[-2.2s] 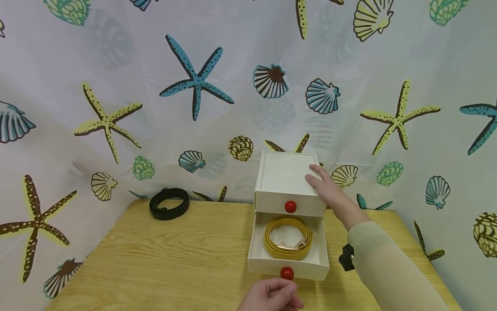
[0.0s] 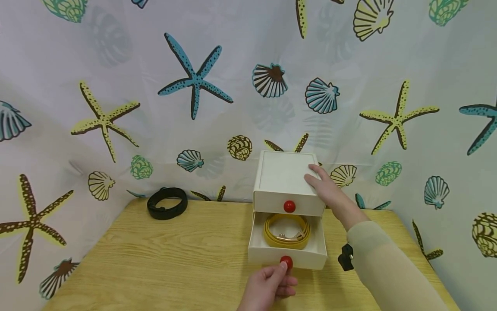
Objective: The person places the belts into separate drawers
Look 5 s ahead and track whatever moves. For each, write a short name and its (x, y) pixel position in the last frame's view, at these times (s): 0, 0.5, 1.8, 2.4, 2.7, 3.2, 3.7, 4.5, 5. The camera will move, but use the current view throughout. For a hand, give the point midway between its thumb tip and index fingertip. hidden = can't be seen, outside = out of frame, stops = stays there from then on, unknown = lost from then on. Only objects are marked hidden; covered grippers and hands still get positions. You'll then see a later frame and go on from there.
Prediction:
white drawer with red knob: (287, 257) (287, 247) (287, 232) (287, 226) (287, 224) stops
left hand: (273, 255) (272, 244) (273, 230) (273, 224) (273, 222) (273, 221) (272, 220) (273, 221) (272, 226)

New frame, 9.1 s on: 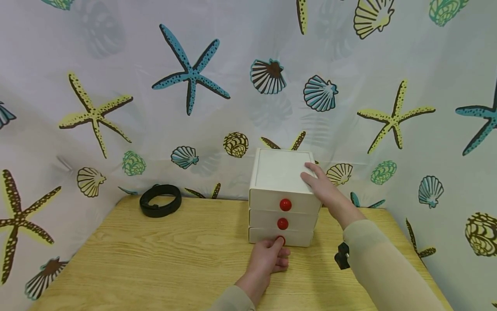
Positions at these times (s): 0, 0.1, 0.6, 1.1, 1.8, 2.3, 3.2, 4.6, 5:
white drawer with red knob: (280, 238) (280, 238) (280, 237) (280, 238) (281, 245) (280, 254) (281, 266) (282, 284) (281, 285)
left hand: (267, 231) (267, 231) (267, 231) (267, 231) (266, 238) (266, 246) (268, 261) (269, 280) (268, 282)

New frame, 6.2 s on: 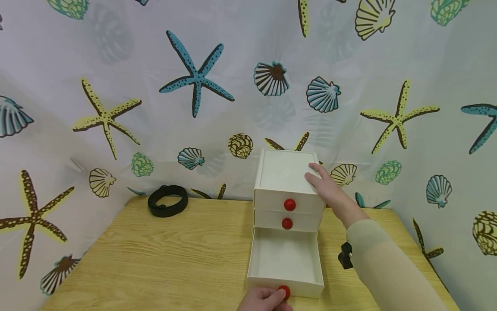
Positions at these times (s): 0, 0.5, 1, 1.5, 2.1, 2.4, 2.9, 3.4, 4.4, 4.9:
left hand: (272, 283) (268, 283) (258, 280) (243, 275) (226, 267) (220, 257) (207, 241) (200, 231) (184, 213) (179, 205)

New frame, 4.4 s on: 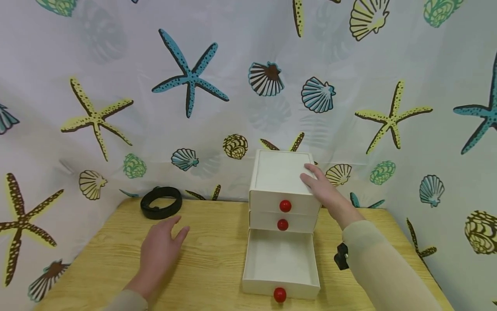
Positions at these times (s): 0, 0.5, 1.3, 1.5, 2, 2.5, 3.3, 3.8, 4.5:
left hand: (179, 215) (172, 207) (169, 202) (169, 203) (170, 201) (172, 199) (172, 200) (170, 203) (167, 202)

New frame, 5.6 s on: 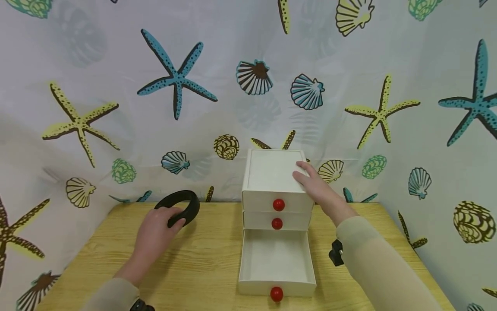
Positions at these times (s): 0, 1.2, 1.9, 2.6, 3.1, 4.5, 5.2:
coiled black belt: (176, 210) (208, 228) (225, 239) (246, 252) (260, 255) (276, 257) (277, 255)
left hand: (178, 210) (205, 231) (219, 245) (238, 258) (249, 262) (265, 261) (267, 256)

